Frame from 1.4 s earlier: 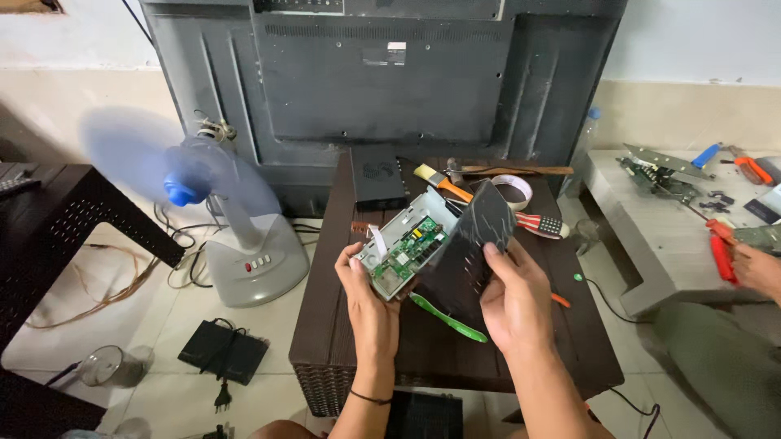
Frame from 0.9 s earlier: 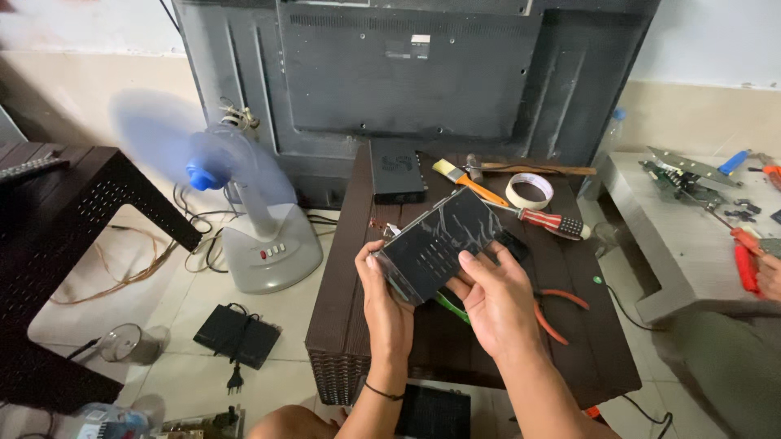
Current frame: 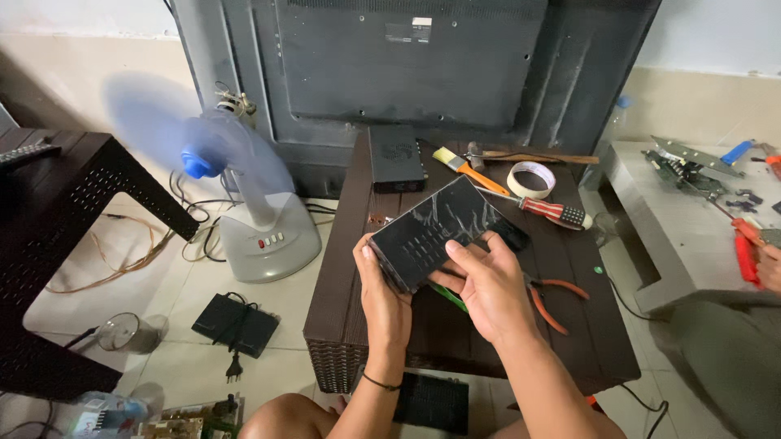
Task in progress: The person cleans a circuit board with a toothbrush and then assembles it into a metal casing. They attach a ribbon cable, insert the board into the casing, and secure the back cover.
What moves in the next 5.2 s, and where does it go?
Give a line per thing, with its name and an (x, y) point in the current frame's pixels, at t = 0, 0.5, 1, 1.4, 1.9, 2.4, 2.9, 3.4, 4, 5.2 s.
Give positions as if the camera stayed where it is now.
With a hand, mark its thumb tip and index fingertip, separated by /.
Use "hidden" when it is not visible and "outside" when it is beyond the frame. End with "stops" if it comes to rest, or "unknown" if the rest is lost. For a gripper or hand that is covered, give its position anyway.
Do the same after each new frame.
black vented metal cover: (433, 233) (434, 233) (434, 237) (446, 244) (458, 262) (462, 251) (465, 247) (456, 257) (448, 269) (427, 252)
silver metal casing with green circuit board: (433, 252) (436, 256) (436, 258) (448, 267) (442, 286) (444, 270) (459, 276) (455, 281) (444, 291) (420, 274)
left hand: (359, 252)/(379, 239) (374, 250)/(376, 232) (372, 243)/(396, 239) (386, 233)/(407, 236) (407, 238)/(423, 230) (433, 275)/(406, 220) (414, 262)/(398, 219) (408, 260)/(401, 213) (395, 256)/(394, 210) (367, 225)/(403, 239)
right hand: (447, 244)/(465, 233) (458, 240)/(461, 261) (524, 199)/(504, 185) (495, 203)/(480, 195) (430, 292)/(419, 233) (439, 266)/(425, 215) (432, 259)/(416, 196) (422, 265)/(409, 209) (419, 267)/(410, 206) (417, 263)/(410, 215)

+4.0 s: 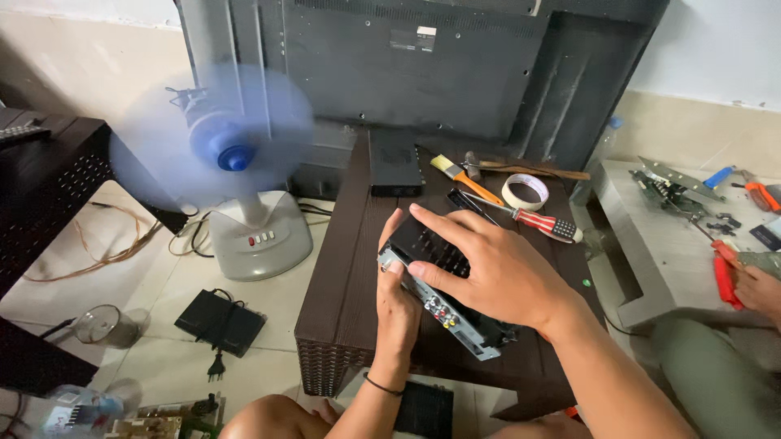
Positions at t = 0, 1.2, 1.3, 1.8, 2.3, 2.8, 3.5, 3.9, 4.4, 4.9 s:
black vented metal cover: (447, 274) (425, 256) (425, 257) (422, 253) (408, 250) (434, 251) (446, 263) (446, 269) (446, 273) (445, 275)
silver metal casing with green circuit board: (439, 296) (415, 278) (415, 279) (412, 276) (399, 269) (427, 273) (444, 282) (443, 288) stops
left hand: (393, 259)/(393, 213) (365, 227)/(399, 243) (363, 227)/(398, 242) (367, 224)/(399, 235) (342, 224)/(376, 220) (364, 242)/(384, 206) (395, 245)/(391, 241) (391, 247)/(395, 243) (394, 249)/(397, 251) (392, 251)/(403, 255)
right hand: (418, 271)/(411, 211) (416, 267)/(410, 219) (415, 267)/(409, 221) (411, 267)/(412, 222) (402, 270)/(413, 220) (482, 265)/(468, 246) (498, 263)/(486, 260) (499, 260)/(487, 256) (498, 261)/(488, 268) (499, 264)/(489, 272)

